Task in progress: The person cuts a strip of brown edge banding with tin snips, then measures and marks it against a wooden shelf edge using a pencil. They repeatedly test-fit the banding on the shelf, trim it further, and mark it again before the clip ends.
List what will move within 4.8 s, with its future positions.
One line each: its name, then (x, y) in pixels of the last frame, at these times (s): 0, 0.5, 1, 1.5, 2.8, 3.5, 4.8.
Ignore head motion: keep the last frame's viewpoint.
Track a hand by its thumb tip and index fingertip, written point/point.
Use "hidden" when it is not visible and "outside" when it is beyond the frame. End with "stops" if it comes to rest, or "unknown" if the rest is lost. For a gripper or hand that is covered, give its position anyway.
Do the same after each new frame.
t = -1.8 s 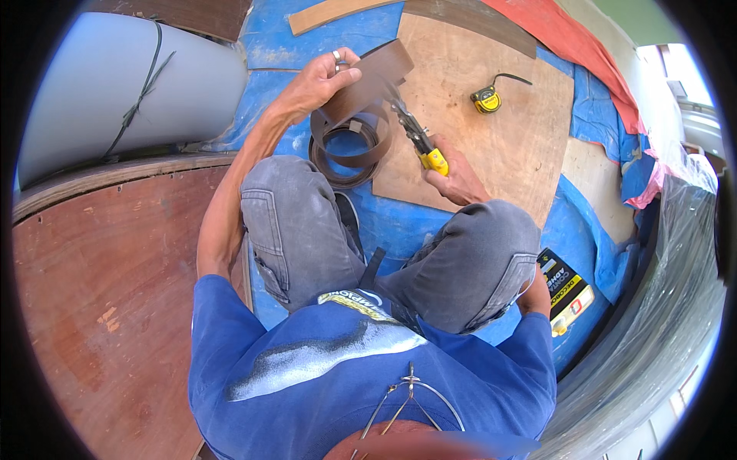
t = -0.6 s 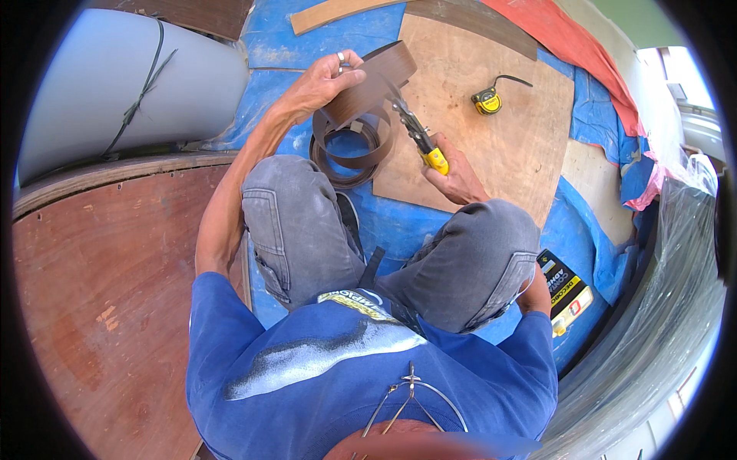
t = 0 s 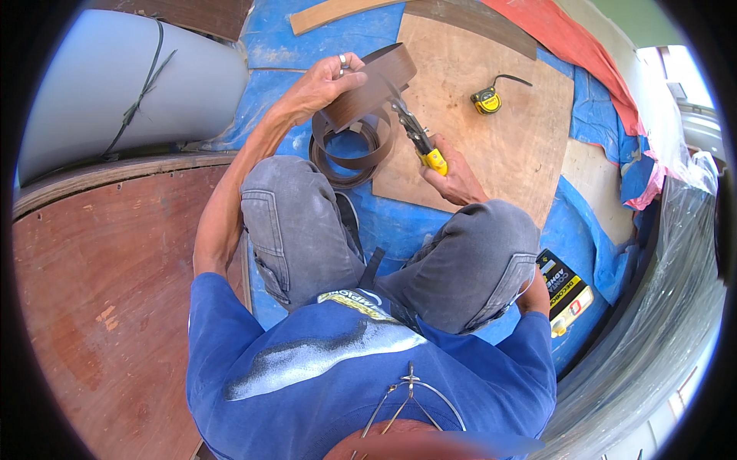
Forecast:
brown edge banding strip: (370, 85) (371, 87) (372, 89) (372, 90) (343, 80) (459, 45) (464, 18)
yellow-handled tin snips: (418, 137) (418, 137) (418, 135) (418, 135) (449, 135) (457, 160) (457, 160)
left hand: (370, 78)/(365, 82) (371, 79)/(366, 83) (372, 80)/(368, 85) (373, 81)/(370, 84) (354, 50)/(353, 48) (461, 31)/(450, 18) (345, 30)/(332, 24)
right hand: (424, 171)/(425, 152) (422, 171)/(424, 151) (423, 171)/(423, 151) (423, 171)/(421, 150) (450, 165)/(466, 142) (465, 84)/(457, 59) (571, 47)/(573, 49)

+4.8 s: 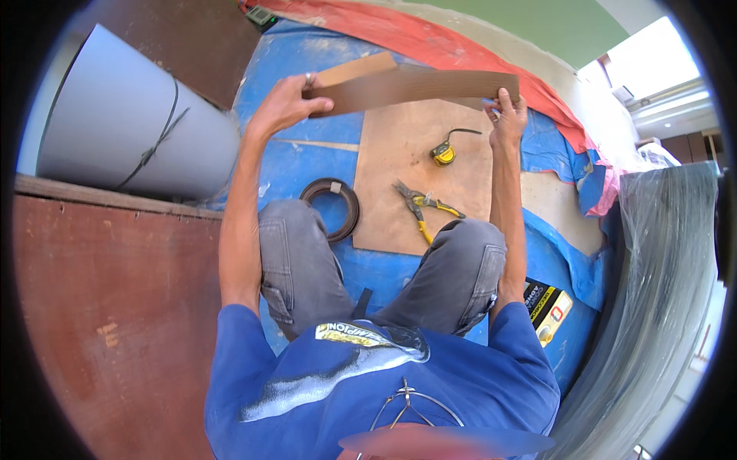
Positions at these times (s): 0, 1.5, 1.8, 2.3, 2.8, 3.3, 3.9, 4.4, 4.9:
brown edge banding strip: (415, 86) (408, 95) (417, 76) (408, 78) (427, 61) outside outside (325, 16) (334, 9)
left hand: (328, 103)/(318, 99) (416, 69)/(422, 81) (406, 85)/(404, 94) (410, 77)/(411, 88) (418, 82)/(420, 88) outside outside outside outside
right hand: (501, 91)/(504, 91) (441, 50)/(446, 50) (438, 60)/(442, 52) (432, 47)/(434, 37) (446, 38)/(455, 11) (449, 37)/(442, 50) (414, 50)/(405, 53) (388, 112)/(380, 49) (368, 129)/(391, 95)

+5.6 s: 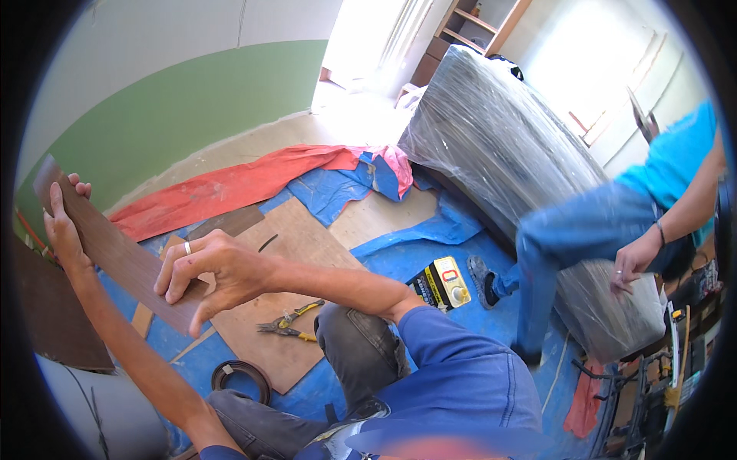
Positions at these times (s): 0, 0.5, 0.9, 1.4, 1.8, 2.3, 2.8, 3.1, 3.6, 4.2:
brown edge banding strip: (115, 253) (101, 212) (106, 207) (123, 170) (121, 177) (126, 177) (141, 170) (143, 170) (152, 136) (68, 232)
left hand: (56, 183)/(65, 175) (69, 154)/(83, 151) (72, 148)/(89, 138) (100, 140)/(131, 134) (97, 140)/(123, 133) (98, 140)/(130, 138) (115, 132)/(145, 134) (125, 128)/(145, 117) (150, 132)/(155, 110) unknown
right hand: (198, 340)/(177, 301) (170, 281)/(188, 272) (192, 301)/(175, 244) (182, 281)/(162, 192) (178, 290)/(160, 208) (176, 284)/(165, 209) (176, 270)/(177, 219) (179, 270)/(174, 205) (177, 231)/(185, 202) (202, 250)/(165, 202)

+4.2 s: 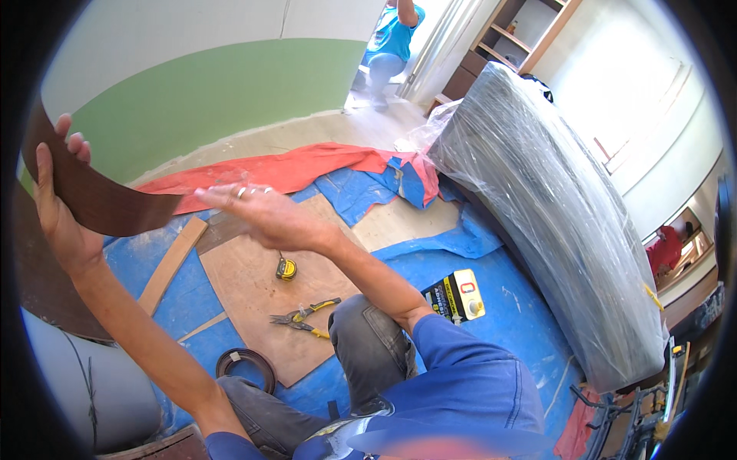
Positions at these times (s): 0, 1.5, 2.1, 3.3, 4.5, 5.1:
brown edge banding strip: (92, 198) (329, 156) (302, 138) (326, 134) (300, 149) (305, 123)
left hand: (45, 151)/(62, 119) (287, 168)/(286, 157) (274, 191)/(277, 172) (250, 181)/(245, 174) (203, 148)/(224, 150) (191, 126)/(196, 106)
right hand: (232, 234)/(201, 182) (292, 155)/(292, 121) (273, 164)/(281, 107) (343, 118)/(358, 90) (353, 125)/(366, 104) (354, 123)/(375, 104)

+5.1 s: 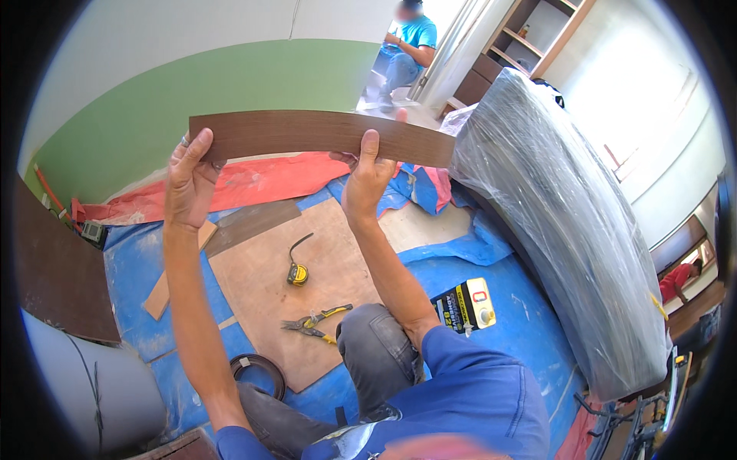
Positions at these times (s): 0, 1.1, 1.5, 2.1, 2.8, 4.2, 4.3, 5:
brown edge banding strip: (322, 131) (548, 102) (563, 18) (515, 5) (512, 12) (559, 1) (559, 1) outside
left hand: (203, 132)/(208, 110) (586, 0)/outside outside outside outside outside outside outside
right hand: (373, 132)/(394, 112) (522, 155)/(495, 156) (592, 96)/(579, 90) (556, 58)/(550, 55) (542, 40)/(541, 43) (576, 15)/(578, 17) (576, 14)/(578, 16) (573, 11)/(573, 13)

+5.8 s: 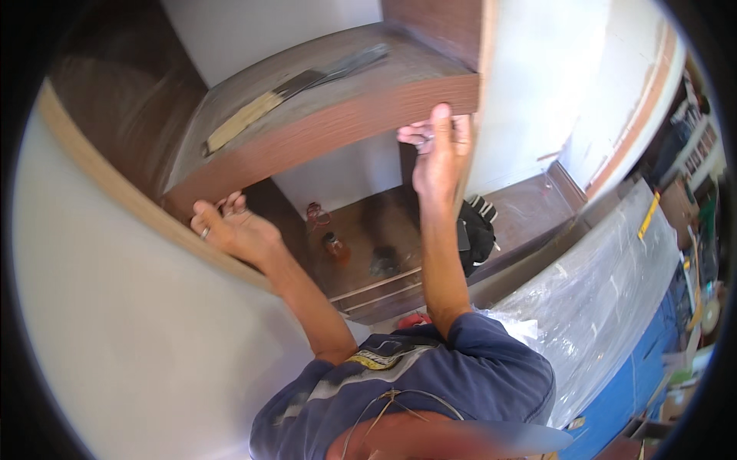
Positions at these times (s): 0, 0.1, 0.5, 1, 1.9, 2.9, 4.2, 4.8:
brown edge banding strip: (317, 133) (309, 137) (299, 137) (299, 134) (312, 132) (337, 126) (350, 136) (315, 143)
left hand: (193, 207)/(208, 208) (201, 202)/(213, 206) (207, 198)/(222, 201) (214, 192)/(219, 206) (294, 160)/(192, 199) (264, 167)/(195, 182) (264, 161)/(196, 176) (276, 155)/(188, 188)
right hand: (442, 109)/(432, 107) (450, 108)/(443, 116) (462, 104)/(449, 116) (459, 101)/(447, 114) (440, 106)/(433, 107) (428, 115)/(426, 106) (239, 131)/(246, 116) (374, 69)/(384, 54)

